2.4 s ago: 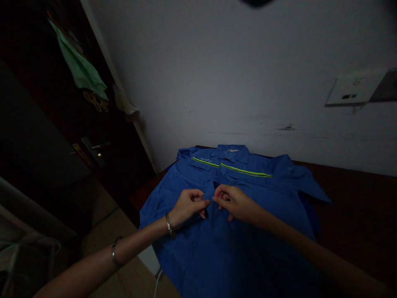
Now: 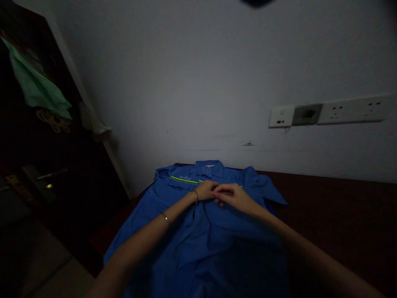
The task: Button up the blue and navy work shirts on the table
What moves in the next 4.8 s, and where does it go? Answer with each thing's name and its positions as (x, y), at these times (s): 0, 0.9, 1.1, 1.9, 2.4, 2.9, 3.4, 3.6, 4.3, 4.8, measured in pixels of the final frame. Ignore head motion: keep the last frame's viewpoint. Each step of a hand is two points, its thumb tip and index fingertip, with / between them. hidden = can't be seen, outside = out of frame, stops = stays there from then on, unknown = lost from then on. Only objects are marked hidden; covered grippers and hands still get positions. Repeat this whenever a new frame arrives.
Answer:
blue work shirt with neon stripes: (202, 232) (205, 220) stops
left hand: (217, 193)/(220, 192) (216, 190)/(220, 191) (216, 190)/(220, 191) (213, 187)/(207, 194) (216, 189)/(208, 193) (212, 189)/(207, 191) (220, 185)/(213, 188) (220, 179)/(213, 185) (212, 173)/(212, 179) (219, 183)/(220, 185)
right hand: (215, 195)/(213, 197) (226, 192)/(223, 194) (225, 192)/(222, 194) (223, 189)/(223, 187) (223, 189)/(223, 186) (225, 192)/(223, 188) (225, 192)/(222, 189) (224, 190)/(221, 188) (222, 183)/(221, 185) (222, 183)/(222, 184)

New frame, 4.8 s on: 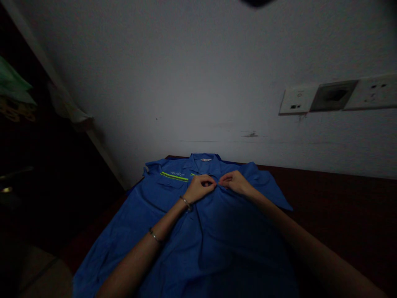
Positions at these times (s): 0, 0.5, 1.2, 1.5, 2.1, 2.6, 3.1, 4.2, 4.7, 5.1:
left hand: (215, 185)/(217, 186) (216, 187)/(219, 186) (215, 186)/(217, 185) (216, 179)/(215, 189) (213, 187)/(209, 186) (207, 182)/(201, 190) (207, 182)/(204, 188) (207, 170)/(204, 179) stops
right hand: (219, 184)/(219, 184) (219, 183)/(218, 183) (221, 186)/(216, 181) (220, 187)/(216, 182) (218, 188)/(222, 192) (220, 188)/(222, 192) (220, 191)/(223, 192) (217, 189)/(213, 187) (219, 189)/(215, 190) (220, 190)/(216, 190)

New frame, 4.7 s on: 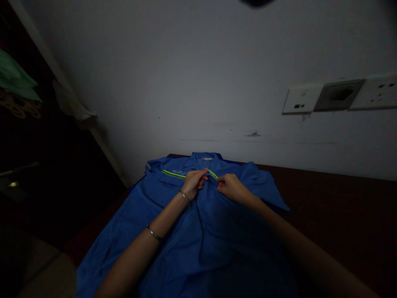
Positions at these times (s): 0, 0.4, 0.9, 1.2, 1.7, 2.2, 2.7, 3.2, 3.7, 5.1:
left hand: (209, 169)/(206, 178) (209, 169)/(207, 177) (218, 183)/(215, 184) (218, 183)/(217, 186) (219, 181)/(216, 184) (219, 181)/(216, 183) (219, 180)/(216, 184) (217, 179)/(215, 185) (214, 181)/(217, 179) (215, 185)/(218, 185)

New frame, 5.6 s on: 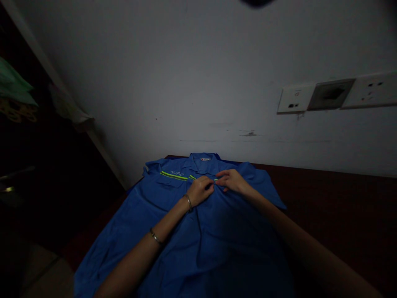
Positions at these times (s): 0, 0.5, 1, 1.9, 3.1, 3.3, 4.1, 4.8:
left hand: (213, 186)/(215, 186) (213, 184)/(216, 184) (213, 184)/(216, 184) (212, 187)/(214, 186) (213, 189)/(213, 186) (214, 187)/(214, 182) (216, 191)/(217, 190) (170, 181)/(174, 177)

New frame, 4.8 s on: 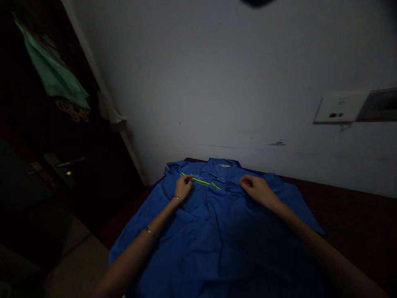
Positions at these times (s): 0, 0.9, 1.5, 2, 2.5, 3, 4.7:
blue work shirt with neon stripes: (214, 230) (207, 221) stops
left hand: (190, 182)/(194, 179) (175, 182)/(175, 181) (177, 183)/(178, 186) (182, 185)/(182, 189) (185, 184)/(185, 189) (184, 185)/(185, 188) (186, 181)/(184, 187)
right hand: (241, 183)/(239, 184) (188, 182)/(186, 184) (190, 186)/(187, 187) (191, 185)/(188, 186) (190, 184)/(187, 186) (188, 184)/(188, 183) (187, 184)/(189, 182)

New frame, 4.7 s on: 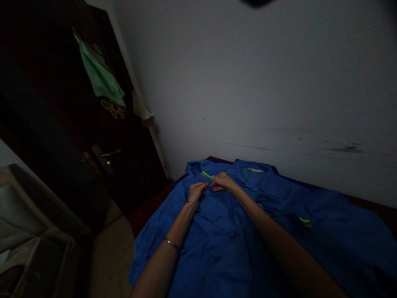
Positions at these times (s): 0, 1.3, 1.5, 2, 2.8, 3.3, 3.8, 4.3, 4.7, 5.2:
right hand: (210, 186)/(212, 184) (211, 184)/(211, 180) (211, 183)/(211, 180) (207, 184)/(206, 178) (212, 184)/(210, 179) (212, 185)/(209, 179) (212, 183)/(208, 178) (210, 183)/(209, 177) (210, 182)/(209, 179) (208, 181)/(209, 183)

